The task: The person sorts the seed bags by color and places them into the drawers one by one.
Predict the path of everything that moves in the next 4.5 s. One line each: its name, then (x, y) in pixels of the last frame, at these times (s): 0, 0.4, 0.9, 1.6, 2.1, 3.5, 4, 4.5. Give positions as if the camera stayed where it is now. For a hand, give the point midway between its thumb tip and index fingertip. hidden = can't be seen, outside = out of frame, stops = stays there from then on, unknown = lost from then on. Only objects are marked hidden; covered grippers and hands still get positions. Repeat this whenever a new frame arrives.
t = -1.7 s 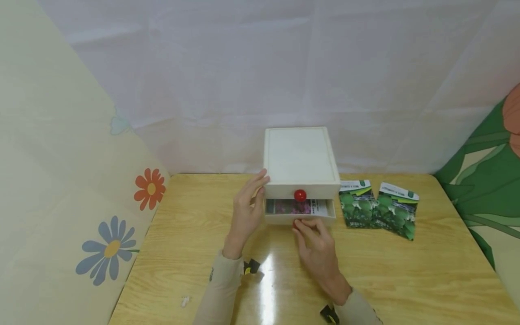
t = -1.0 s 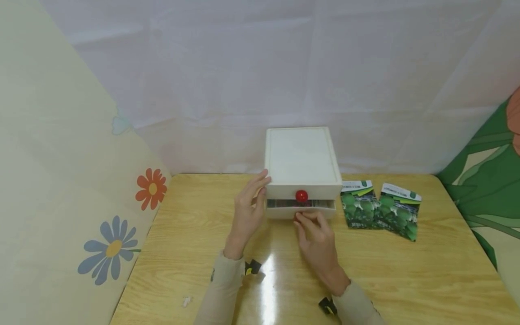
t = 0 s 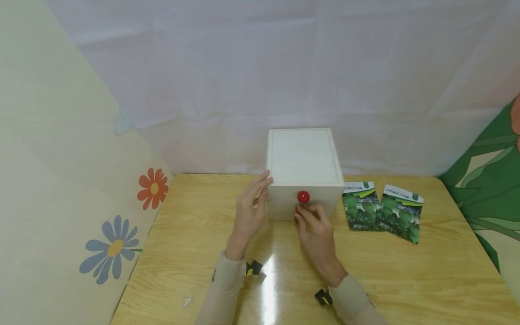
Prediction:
white drawer with red knob: (291, 217) (291, 217) (291, 217) (291, 217) (298, 218) (299, 221) (300, 224) (300, 227)
right hand: (299, 213) (299, 213) (305, 218) (303, 224) (301, 222) (301, 228) (302, 234) (302, 240)

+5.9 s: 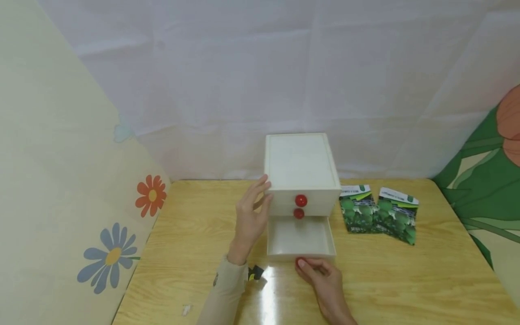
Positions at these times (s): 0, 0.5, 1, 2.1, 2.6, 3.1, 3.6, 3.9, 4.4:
left hand: (273, 191) (273, 191) (273, 191) (273, 191) (274, 194) (305, 220) (351, 237) (367, 233) (382, 228)
right hand: (303, 265) (303, 274) (303, 283) (303, 288) (318, 293) (355, 283) (388, 242) (405, 228) (426, 208)

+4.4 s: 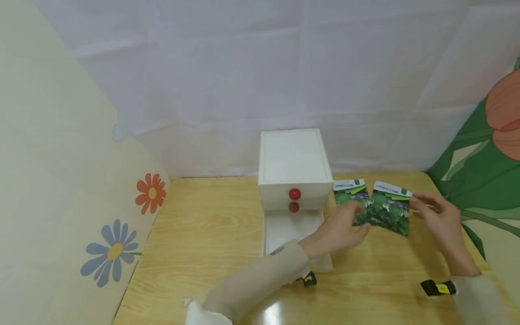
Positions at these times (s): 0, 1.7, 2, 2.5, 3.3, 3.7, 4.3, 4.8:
green seed bag: (390, 209) (390, 209) (388, 206) (388, 207) (392, 208) (395, 209) (400, 213) (393, 214)
left hand: (374, 220) (402, 236) (391, 229) (397, 228) (390, 226) (385, 225) (383, 228) (374, 226)
right hand: (417, 199) (409, 185) (408, 188) (408, 189) (415, 192) (423, 193) (435, 199) (432, 207)

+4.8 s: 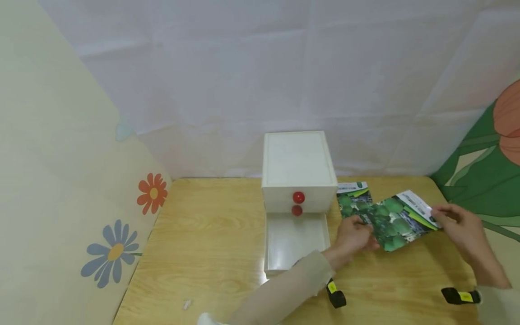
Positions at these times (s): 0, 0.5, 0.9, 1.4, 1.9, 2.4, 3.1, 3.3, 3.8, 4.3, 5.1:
green seed bag: (399, 220) (389, 226) (383, 233) (369, 236) (353, 236) (342, 239) (329, 243) (326, 244) (317, 243) (309, 245) (300, 239)
left hand: (377, 231) (361, 233) (350, 237) (338, 237) (324, 234) (313, 238) (300, 242) (297, 243) (289, 243) (283, 245) (274, 247)

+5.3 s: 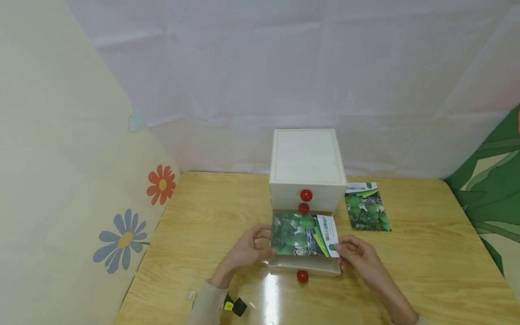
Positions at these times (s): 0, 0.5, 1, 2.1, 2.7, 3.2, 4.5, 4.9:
green seed bag: (305, 235) (303, 231) (303, 228) (303, 224) (302, 223) (302, 224) (302, 228) (302, 228)
left hand: (278, 243) (277, 240) (278, 235) (277, 232) (277, 230) (277, 233) (304, 236) (326, 244)
right hand: (340, 247) (337, 243) (338, 239) (334, 233) (333, 233) (334, 232) (354, 217) (363, 207)

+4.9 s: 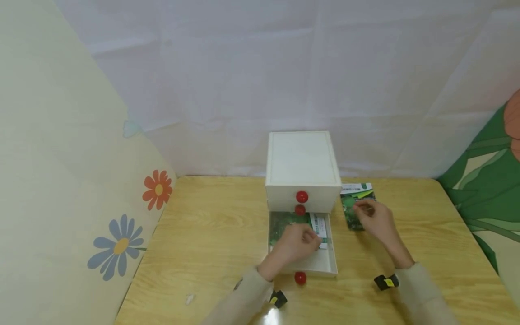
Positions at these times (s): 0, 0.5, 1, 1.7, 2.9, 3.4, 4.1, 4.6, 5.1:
green seed bag: (357, 202) (357, 202) (357, 202) (360, 209) (367, 213) (378, 220) (384, 226) (389, 232) (392, 239)
left hand: (323, 245) (348, 242) (365, 235) (370, 234) (367, 234) (375, 237) (370, 238) (371, 240) (369, 243)
right hand: (358, 208) (363, 196) (365, 187) (369, 186) (378, 190) (393, 195) (407, 200) (416, 210) unknown

